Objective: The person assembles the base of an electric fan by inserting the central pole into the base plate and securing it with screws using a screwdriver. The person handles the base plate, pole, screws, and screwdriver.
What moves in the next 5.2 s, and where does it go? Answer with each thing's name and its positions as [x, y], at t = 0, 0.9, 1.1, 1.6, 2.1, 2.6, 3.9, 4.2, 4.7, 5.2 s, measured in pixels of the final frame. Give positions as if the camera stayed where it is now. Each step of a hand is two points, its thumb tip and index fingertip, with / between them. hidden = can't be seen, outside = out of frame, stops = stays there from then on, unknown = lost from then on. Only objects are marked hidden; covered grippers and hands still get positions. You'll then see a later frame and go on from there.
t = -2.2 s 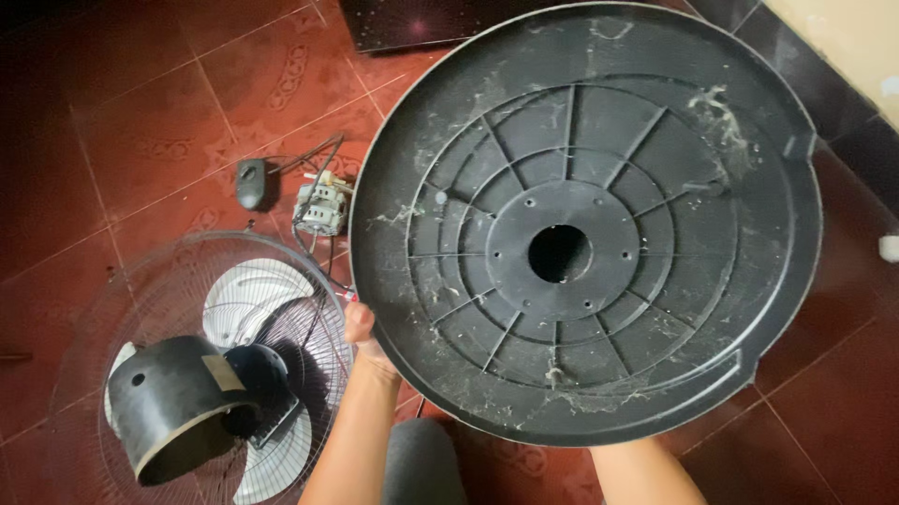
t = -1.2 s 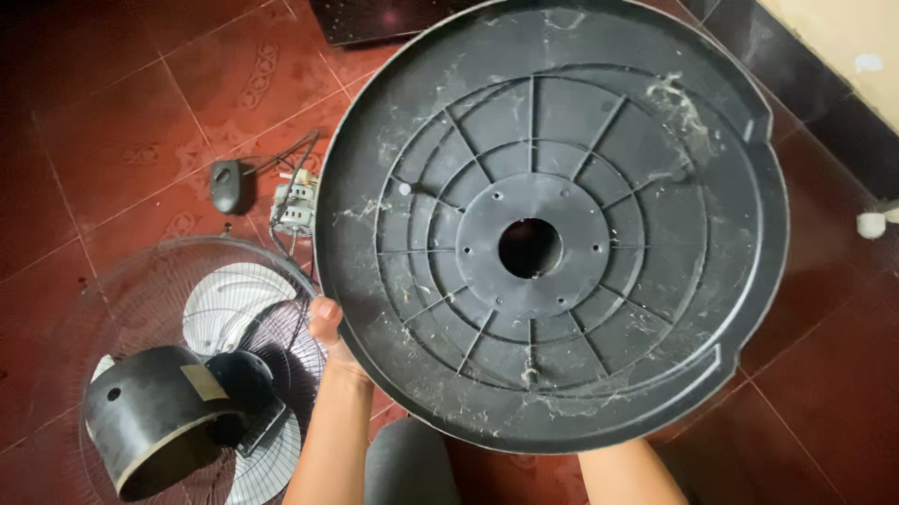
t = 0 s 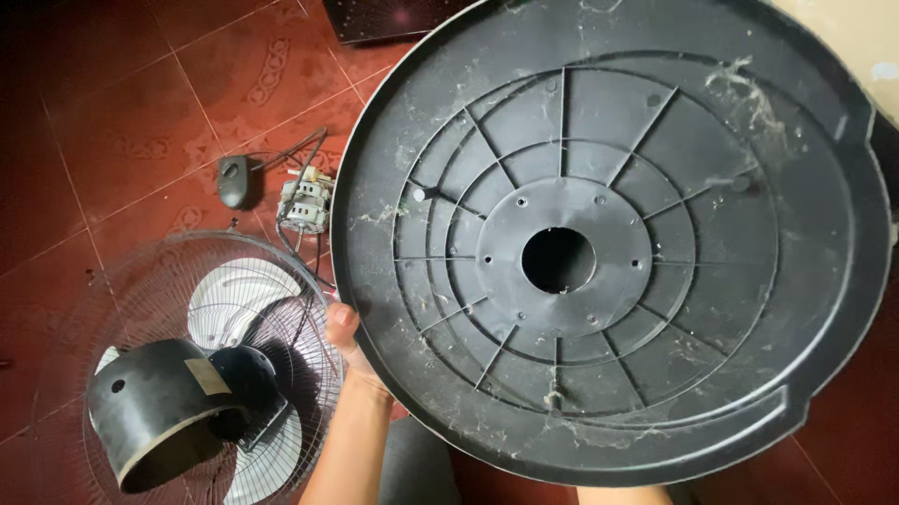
round black fan base plate: [597, 236] [597, 222] [580, 214] [577, 208] [561, 154] [586, 177] [595, 194] [595, 206] [598, 213] [590, 206]
left hand: [348, 312]/[400, 271] [571, 348]/[562, 287] [584, 345]/[584, 254] [586, 315]/[586, 247] [578, 243]/[564, 180] [589, 285]/[580, 211] [576, 297]/[580, 221] [561, 310]/[574, 234] [568, 317]/[589, 239] [588, 315]/[595, 235]
right hand: [588, 314]/[573, 291] [580, 316]/[563, 294] [578, 300]/[566, 276] [586, 289]/[573, 261] [570, 233]/[570, 207] [562, 276]/[574, 238] unknown

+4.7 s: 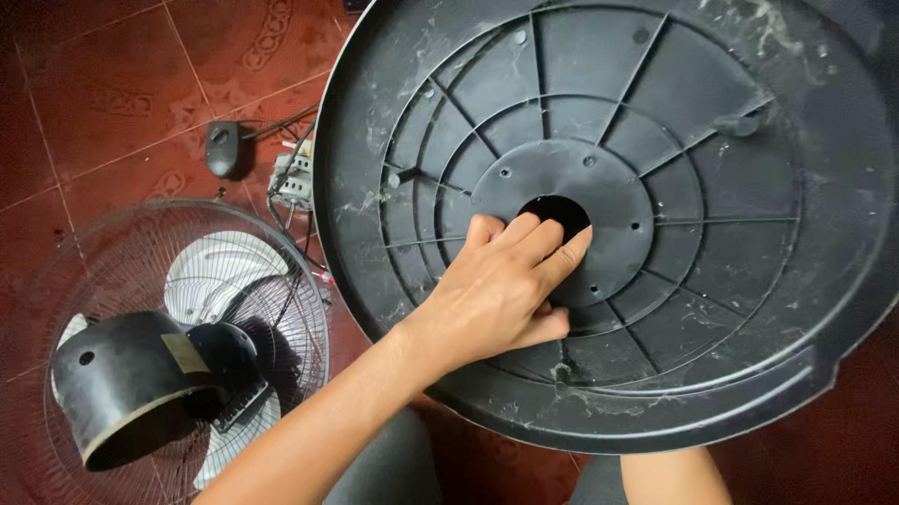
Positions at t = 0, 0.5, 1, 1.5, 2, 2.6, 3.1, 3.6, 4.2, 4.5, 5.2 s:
round black fan base plate: [597, 203] [589, 195] [560, 179] [569, 176] [565, 178] [363, 275] [361, 293] [369, 293] [395, 304] [401, 298] hidden
black fan pole: hidden hidden hidden hidden hidden [755, 150] [806, 154] [739, 116] [705, 92] [696, 95] [776, 63]
left hand: [555, 312]/[585, 231] [576, 311]/[592, 227] [565, 269]/[564, 252] [575, 285]/[566, 231] [558, 291]/[552, 234] [372, 310]/[385, 269] [385, 366]/[401, 325] [426, 366]/[434, 317] [474, 357]/[466, 297] [480, 355]/[467, 295] unknown

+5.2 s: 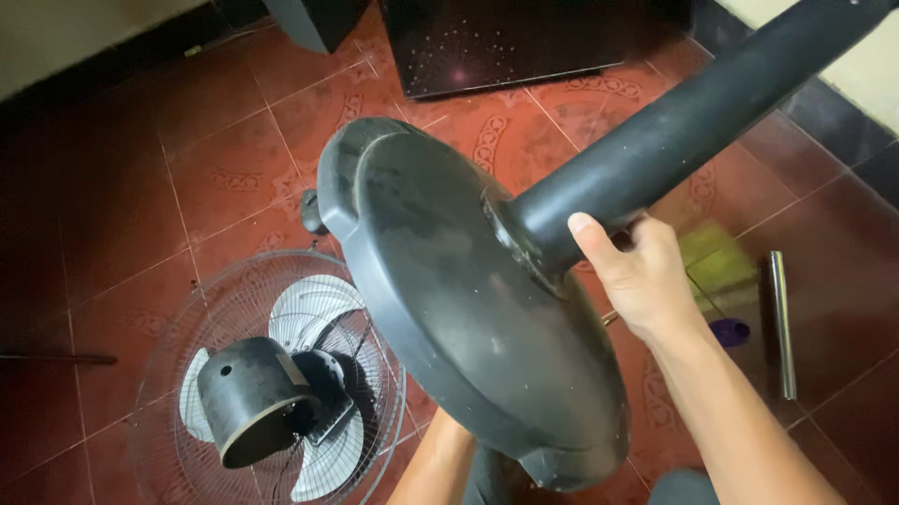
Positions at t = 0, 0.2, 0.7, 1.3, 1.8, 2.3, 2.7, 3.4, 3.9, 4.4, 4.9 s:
round black fan base plate: hidden hidden hidden hidden [472, 283] [614, 235] [620, 243] [602, 248] [595, 245] [593, 245] [588, 240]
black fan pole: [688, 123] [684, 124] [685, 136] [670, 166] [681, 171] hidden hidden hidden hidden hidden hidden
right hand: [576, 224]/[579, 219] [573, 221]/[579, 214] [542, 248]/[577, 201] [570, 205]/[613, 188] [603, 200]/[629, 179] [601, 263]/[595, 261] [582, 317]/[583, 318] [642, 310]/[645, 301] [653, 195]/[658, 174] [560, 199]/[560, 198] [548, 197]/[543, 192]

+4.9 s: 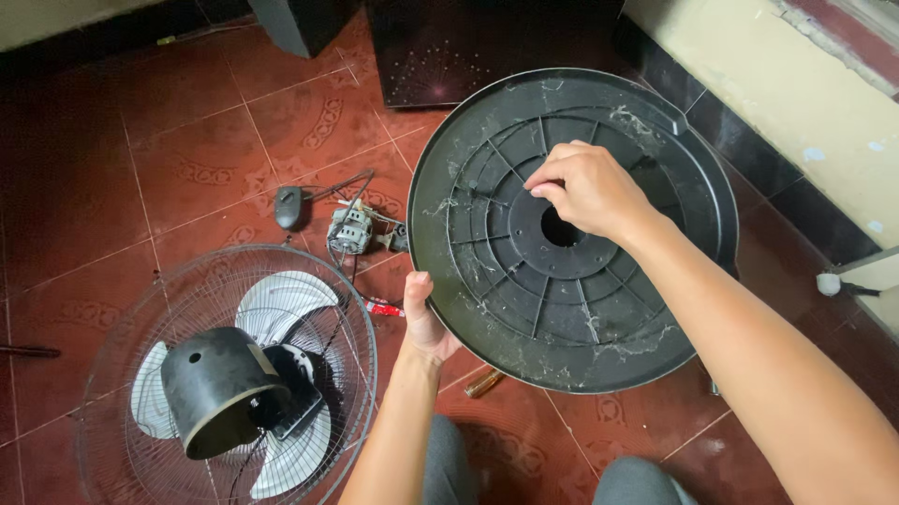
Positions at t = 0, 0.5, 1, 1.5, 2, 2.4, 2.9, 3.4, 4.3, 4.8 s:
amber-handled screwdriver: [485, 382] [485, 382] [485, 382] [485, 382] [485, 382] [485, 382] [485, 382] [525, 367] [619, 118] [610, 114]
small silver screw: [527, 189] [531, 186] [530, 187] [529, 187] [528, 187] [526, 190] [525, 193] [528, 188] [541, 209] [542, 201]
left hand: [422, 273]/[473, 257] [425, 272]/[475, 257] [429, 273]/[482, 257] [427, 271]/[481, 253] [429, 273]/[484, 254] [433, 272]/[488, 252] [424, 249]/[479, 236] [425, 260]/[476, 239] stops
right hand: [536, 191]/[531, 187] [537, 190]/[535, 186] [538, 196]/[544, 193] [534, 190]/[536, 185] [536, 187]/[536, 186] [530, 192]/[537, 185] [543, 463]/[538, 465] [471, 408]/[471, 403] [651, 76]/[735, 16] [643, 75]/[712, 26]

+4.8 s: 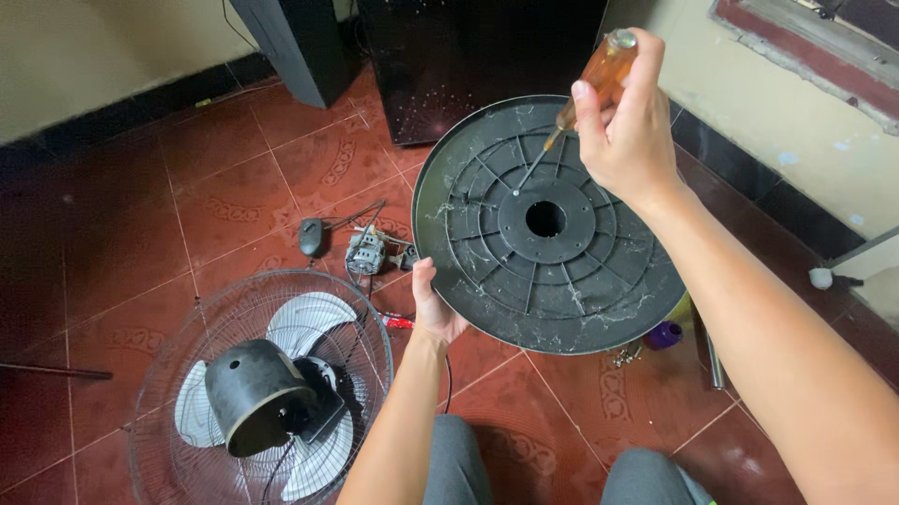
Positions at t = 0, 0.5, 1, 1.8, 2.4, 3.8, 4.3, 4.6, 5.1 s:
round black fan base plate: [549, 224] [548, 223] [545, 220] [543, 224] [548, 229] [551, 232] [555, 243] [551, 234] [558, 244]
amber-handled screwdriver: [566, 121] [558, 121] [525, 109] [530, 122] [529, 131] [545, 137] [547, 146] [550, 150] [562, 145]
small silver screw: [515, 192] [513, 191] [506, 192] [505, 195] [513, 198] [515, 201] [528, 208] [517, 202] [530, 208]
right hand: [582, 87]/[624, 46] [567, 88]/[602, 45] [530, 61]/[510, 25] [523, 80]/[545, 60] [510, 80]/[529, 60] [548, 103]/[557, 95] [559, 109]/[559, 101] [577, 128]/[572, 114] [590, 109]/[580, 103]

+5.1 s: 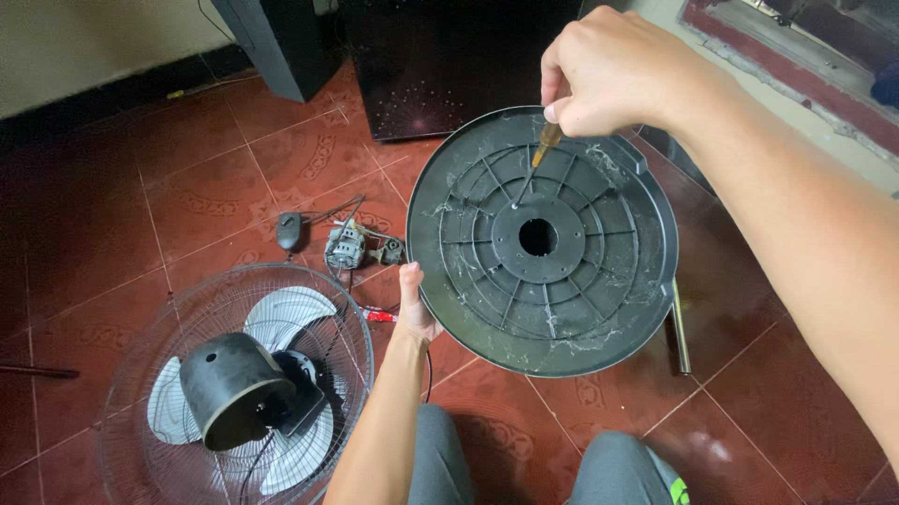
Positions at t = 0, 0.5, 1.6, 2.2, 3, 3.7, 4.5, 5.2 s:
round black fan base plate: [541, 241] [513, 226] [505, 257] [512, 254] stops
amber-handled screwdriver: [545, 144] [646, 171] [634, 268] [631, 323] [573, 297] [528, 271] [526, 269] [535, 333]
small silver screw: [514, 206] [502, 197] [499, 244] [510, 242] stops
small silver screw: hidden hidden hidden hidden [532, 319] [501, 290] stops
left hand: [412, 265]/[458, 255] [395, 237]/[430, 233] [406, 248]/[403, 236] [423, 250]/[419, 236] [415, 261]/[417, 260] [415, 259]/[417, 253] [420, 265]/[418, 253] [422, 262]/[421, 259]
right hand: [572, 110]/[563, 104] [646, 202]/[650, 191] [602, 279]/[605, 283] [615, 347]/[618, 352] [534, 318]/[539, 318] [500, 289]/[507, 292] [504, 286]/[508, 295] [533, 362]/[540, 358]

